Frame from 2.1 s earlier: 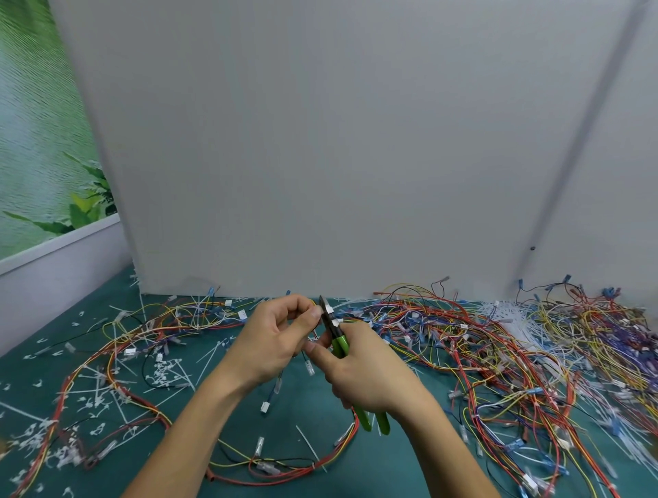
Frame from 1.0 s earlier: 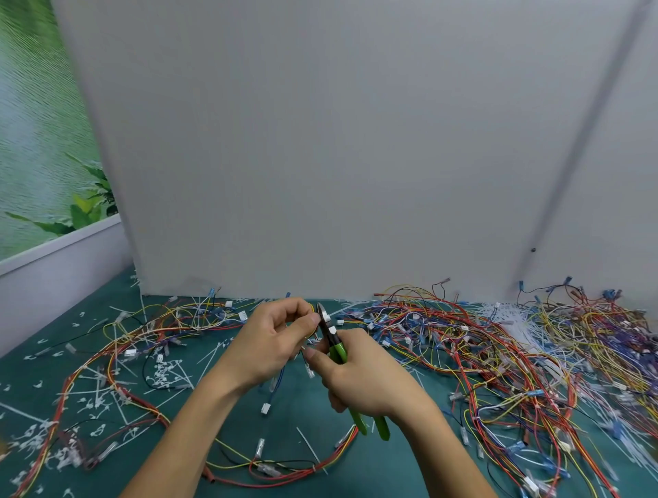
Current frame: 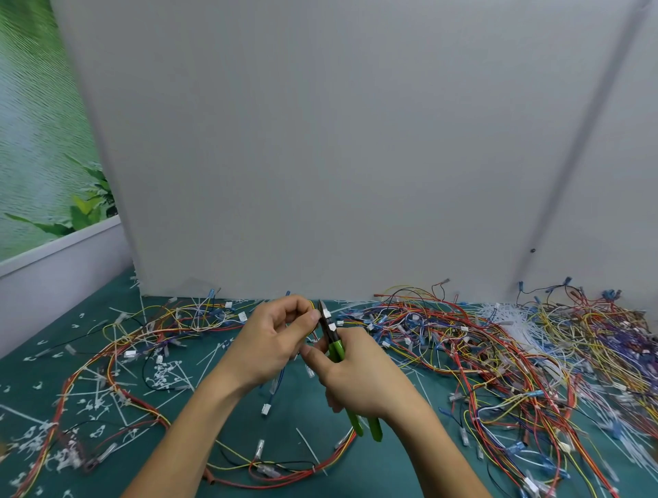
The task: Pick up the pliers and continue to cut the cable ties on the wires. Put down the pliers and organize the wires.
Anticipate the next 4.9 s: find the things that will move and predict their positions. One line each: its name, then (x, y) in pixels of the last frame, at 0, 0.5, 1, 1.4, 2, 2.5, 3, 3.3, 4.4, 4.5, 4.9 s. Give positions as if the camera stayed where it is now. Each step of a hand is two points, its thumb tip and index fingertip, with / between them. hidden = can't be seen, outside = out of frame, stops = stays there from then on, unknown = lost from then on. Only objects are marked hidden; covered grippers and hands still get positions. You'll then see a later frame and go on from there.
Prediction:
green-handled pliers: (336, 350) (336, 349) (336, 348) (334, 348) (336, 349) (337, 350) (334, 352) (335, 352) (436, 407) (423, 416) (412, 419)
red and yellow wire harness: (345, 446) (346, 446) (347, 446) (348, 445) (349, 444) (350, 446) (348, 445) (349, 445) (358, 426) stops
left hand: (315, 311)/(309, 330) (316, 310)/(309, 328) (315, 308)/(311, 326) (317, 309)/(313, 328) (318, 309)/(316, 328) (316, 302)/(314, 322) (308, 303)/(305, 321) (307, 303)/(304, 322) (314, 308)/(316, 328) (312, 300)/(318, 323) (315, 304)/(322, 336)
right hand: (302, 345)/(321, 364) (304, 340)/(321, 363) (303, 337)/(320, 362) (300, 342)/(320, 365) (301, 344)/(322, 365) (300, 346)/(326, 368) (299, 346)/(320, 367) (299, 348)/(322, 367) (406, 373)/(409, 377) (410, 387)/(411, 386) (391, 396)/(406, 377)

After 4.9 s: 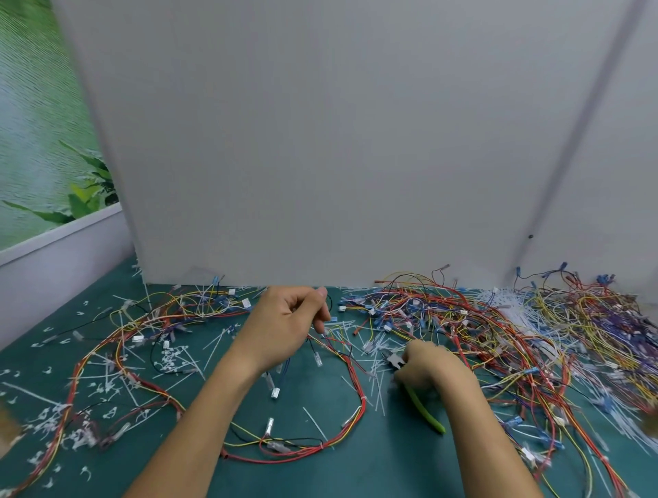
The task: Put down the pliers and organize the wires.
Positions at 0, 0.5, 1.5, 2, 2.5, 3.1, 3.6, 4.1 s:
red and yellow wire harness: (363, 404) (364, 403) (369, 405) (371, 418) (373, 414) (361, 408) (354, 404) (316, 369)
left hand: (322, 287)/(329, 317) (350, 314)/(347, 341) (327, 339)/(327, 315) (320, 308)/(319, 305) (335, 310)/(340, 294) (324, 302)/(337, 296) (334, 305)/(338, 302) (332, 297)/(326, 291)
right hand: (393, 377)/(407, 359) (349, 327)/(336, 311) (349, 317)/(354, 304) (376, 299)/(373, 285) (338, 306)/(335, 300) (377, 268)/(365, 281) (382, 269)/(370, 270) (385, 266)/(385, 248)

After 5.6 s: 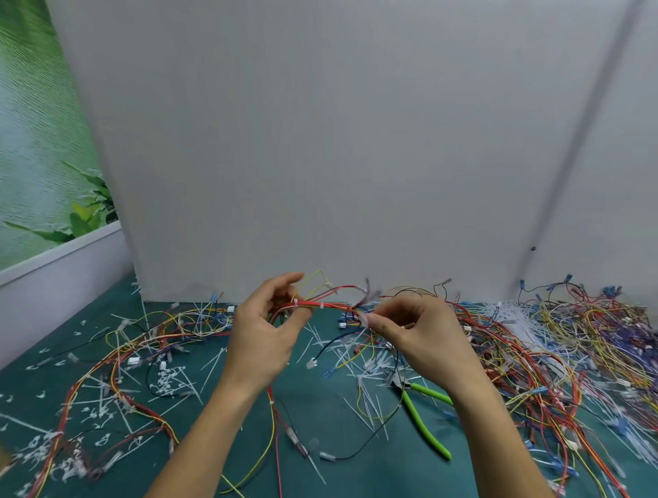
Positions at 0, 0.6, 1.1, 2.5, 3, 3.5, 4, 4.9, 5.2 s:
red and yellow wire harness: (314, 305) (330, 311) (333, 308) (337, 306) (334, 314) (341, 302) (344, 317) (374, 285) (380, 281)
left hand: (311, 306)/(307, 277) (327, 310)/(332, 305) (328, 307)/(330, 301) (318, 306)/(333, 297) (312, 303)/(335, 301) (321, 318)/(332, 323) (340, 324)/(348, 322) (304, 293)/(326, 322) (272, 284)/(303, 319)
right hand: (364, 317)/(373, 324) (344, 323)/(347, 306) (349, 320)/(351, 316) (351, 311)/(355, 300) (352, 316)/(348, 309) (384, 300)/(378, 289) (355, 313)/(351, 308) (415, 280)/(411, 278) (426, 281)/(420, 277)

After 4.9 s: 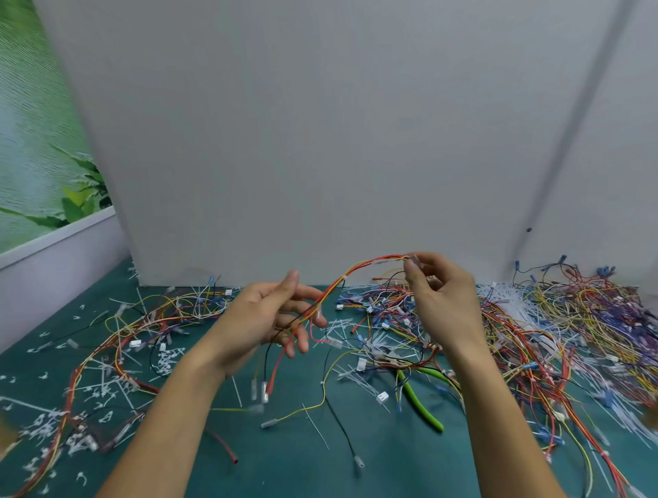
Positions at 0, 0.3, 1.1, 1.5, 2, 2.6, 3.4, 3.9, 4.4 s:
red and yellow wire harness: (368, 264) (375, 260) (346, 265) (340, 259) (358, 261) (415, 280) (323, 268) (317, 262) (316, 170)
left hand: (298, 273)/(321, 300) (267, 264)/(298, 299) (337, 285)/(348, 279) (297, 260)/(315, 274) (319, 267)/(330, 293) (305, 256)/(331, 249) (189, 248)/(202, 240) (210, 252)/(227, 231) (316, 314)/(330, 291)
right hand: (410, 260)/(405, 257) (420, 261)/(414, 257) (359, 269)/(353, 256) (356, 306)/(388, 276) (362, 292)/(352, 334) (424, 247)/(384, 260) (418, 281)/(384, 292) (413, 268)/(397, 247) (383, 286)/(363, 265)

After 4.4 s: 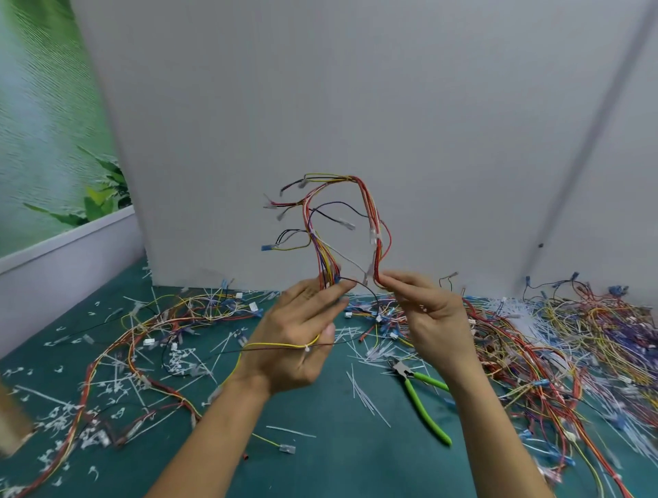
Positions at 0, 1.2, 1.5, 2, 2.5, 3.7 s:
red and yellow wire harness: (334, 180) (371, 281) (374, 282) (350, 259) (401, 229) (474, 361)
left hand: (329, 321)/(344, 299) (268, 271)/(267, 276) (278, 276)/(279, 275) (251, 276)/(257, 274) (487, 354)/(503, 361) (322, 355)/(314, 385)
right hand: (395, 296)/(378, 275) (485, 260)/(475, 244) (487, 264)/(448, 252) (462, 238)/(410, 227) (336, 157)/(366, 112) (339, 343)/(356, 373)

